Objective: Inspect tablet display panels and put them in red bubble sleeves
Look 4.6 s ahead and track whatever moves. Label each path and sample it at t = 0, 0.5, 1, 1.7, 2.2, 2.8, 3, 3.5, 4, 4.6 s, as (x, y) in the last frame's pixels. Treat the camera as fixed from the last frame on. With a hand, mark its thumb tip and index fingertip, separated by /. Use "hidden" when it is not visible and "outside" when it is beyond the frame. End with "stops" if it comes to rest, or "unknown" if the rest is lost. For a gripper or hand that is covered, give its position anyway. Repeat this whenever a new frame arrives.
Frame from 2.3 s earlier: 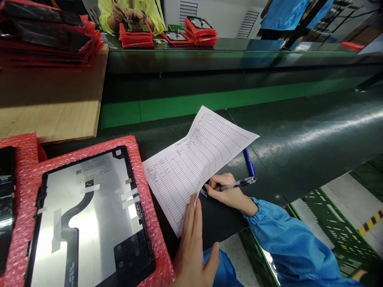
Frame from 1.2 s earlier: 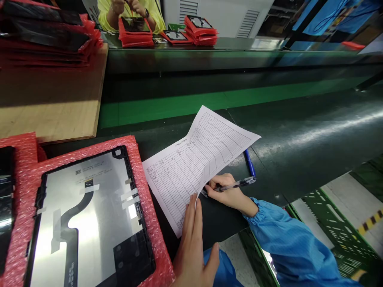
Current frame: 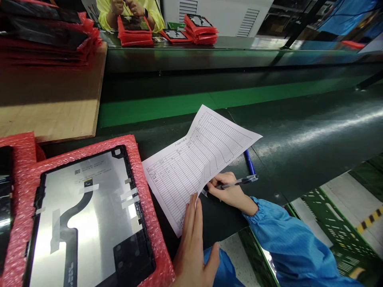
clear pen with black grip: (235, 183) (235, 184) (234, 184) (235, 183) (236, 183) (236, 183) (236, 183) (240, 183) (246, 180) (236, 183)
right hand: (207, 182)/(221, 190) (207, 182)/(220, 190) (207, 182)/(220, 190) (208, 181)/(220, 190) (207, 181)/(220, 190) (207, 182)/(219, 191) (207, 181)/(217, 190) (204, 183)/(208, 187) (208, 182)/(206, 181) (207, 182)/(215, 192)

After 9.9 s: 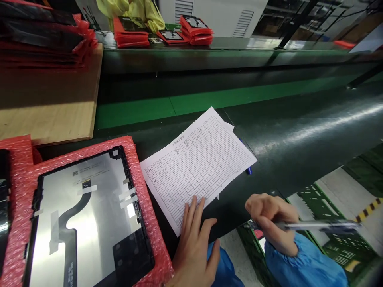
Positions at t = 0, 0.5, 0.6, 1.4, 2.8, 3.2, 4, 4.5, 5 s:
white printed paper form: (196, 168) (195, 170) (195, 170) (195, 170) (191, 161) (191, 161) (218, 180) stops
clear pen with black grip: (308, 226) (242, 185) (242, 184) (251, 186) (269, 206) (270, 207) (253, 212) stops
left hand: (209, 237)/(217, 223) (212, 237)/(217, 218) (212, 237)/(217, 217) (210, 233)/(211, 208) (206, 232)/(196, 202) (205, 232)/(196, 202) (214, 237)/(216, 220) (216, 241)/(220, 222) (216, 240)/(220, 222)
right hand: (262, 217)/(272, 230) (212, 185)/(225, 193) (213, 183)/(226, 191) (219, 178)/(231, 189) (243, 181)/(246, 189) (242, 182)/(245, 191) (221, 201)/(232, 212) (223, 197)/(237, 211) (224, 198)/(236, 212)

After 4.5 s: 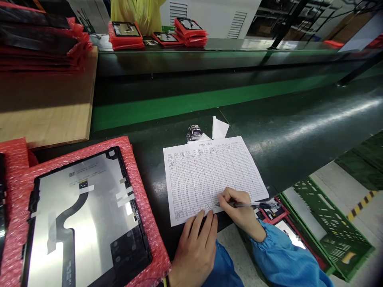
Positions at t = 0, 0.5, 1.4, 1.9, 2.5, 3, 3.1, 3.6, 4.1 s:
clear pen with black grip: (245, 205) (245, 205) (245, 206) (259, 200) (261, 202) (251, 204) (249, 205) (245, 205) (245, 205)
right hand: (219, 194)/(232, 206) (219, 194)/(231, 207) (220, 194)/(233, 207) (229, 187)/(239, 201) (231, 187)/(239, 201) (222, 193)/(237, 208) stops

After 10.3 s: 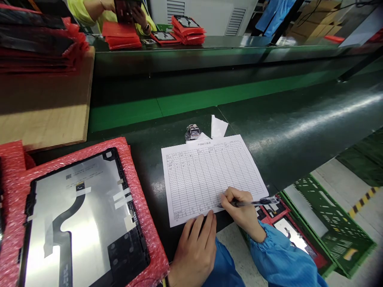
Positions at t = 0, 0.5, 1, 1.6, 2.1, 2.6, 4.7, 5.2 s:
clear pen with black grip: (247, 203) (249, 202) (260, 200) (261, 202) (262, 205) (232, 209) hidden hidden
left hand: (212, 235)/(216, 217) (212, 234)/(216, 217) (194, 235)/(179, 208) (195, 229)/(169, 201) (180, 209)/(149, 192) (204, 233)/(182, 194) unknown
right hand: (221, 193)/(236, 207) (223, 193)/(237, 206) (232, 187)/(239, 200) (234, 185)/(235, 195) (232, 188)/(233, 193) (223, 197)/(216, 186) unknown

